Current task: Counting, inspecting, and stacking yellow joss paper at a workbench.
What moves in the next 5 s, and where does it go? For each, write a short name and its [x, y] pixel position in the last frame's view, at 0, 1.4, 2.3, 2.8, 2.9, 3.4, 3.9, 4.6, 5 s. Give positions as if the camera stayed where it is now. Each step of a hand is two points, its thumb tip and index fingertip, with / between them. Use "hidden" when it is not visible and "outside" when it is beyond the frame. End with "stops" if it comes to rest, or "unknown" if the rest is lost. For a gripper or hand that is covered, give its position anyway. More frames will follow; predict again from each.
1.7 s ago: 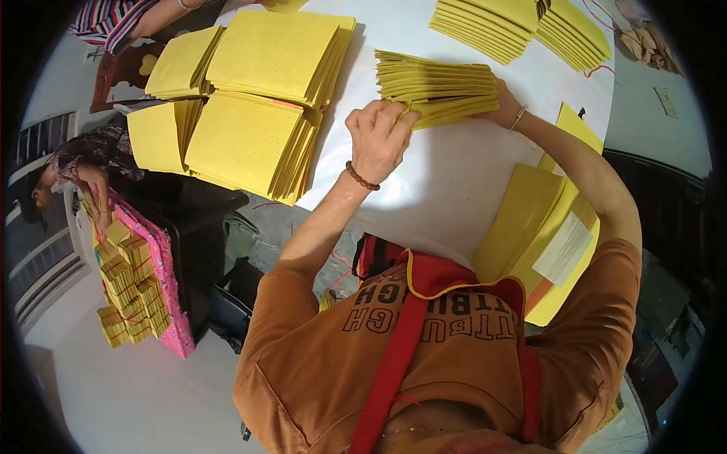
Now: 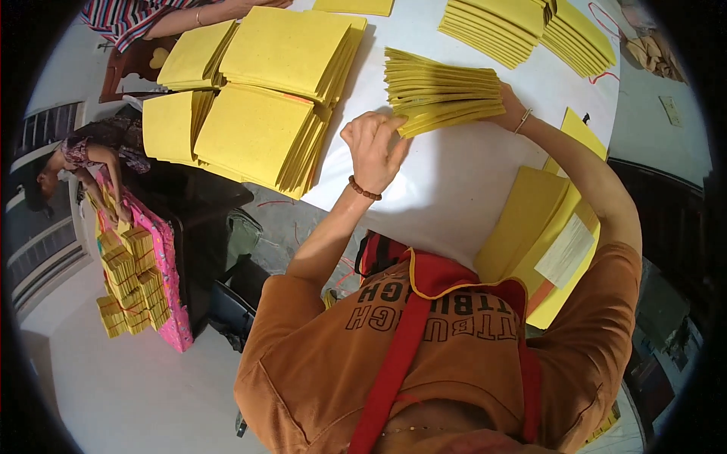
stack of folded yellow joss paper: [444, 91] [444, 90] [444, 89] [444, 90] [442, 90] [442, 89] [441, 86] [457, 73] [444, 68]
left hand: [408, 138]/[402, 120] [389, 126]/[405, 107] [393, 127]/[398, 95] [394, 129]/[396, 103] [396, 129]/[397, 104] [406, 134]/[401, 115] [410, 107]/[347, 51] [416, 43]/[401, 25] [428, 64]/[378, 28]
right hand: [469, 116]/[467, 79] [469, 117]/[468, 80] [469, 116]/[469, 79] [469, 115]/[469, 79] [469, 116]/[469, 80] [468, 115]/[468, 80] [475, 107]/[466, 78] [489, 63]/[473, 80] [481, 78]/[478, 54]

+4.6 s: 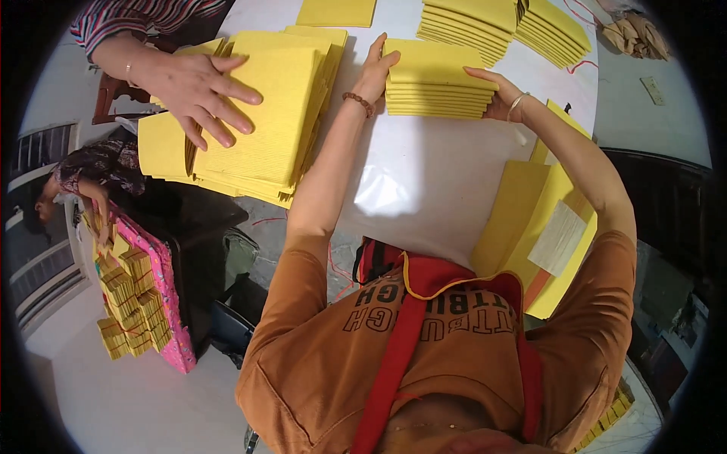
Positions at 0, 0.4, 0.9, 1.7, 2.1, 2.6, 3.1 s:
stack of folded yellow joss paper: [437, 77] [425, 74] [442, 69] [450, 83] [460, 86] [440, 82] [447, 71]
left hand: [396, 51]/[381, 36] [409, 70]/[359, 40] [440, 103]/[412, 14] [443, 127]/[393, 53] [457, 132]/[420, 61] [443, 111]/[428, 87] [453, 76]/[450, 78]
right hand: [467, 65]/[453, 82] [460, 80]/[456, 57] [443, 99]/[435, 29] [461, 122]/[450, 73] [466, 119]/[451, 84] [460, 105]/[446, 75] [472, 75]/[483, 70]

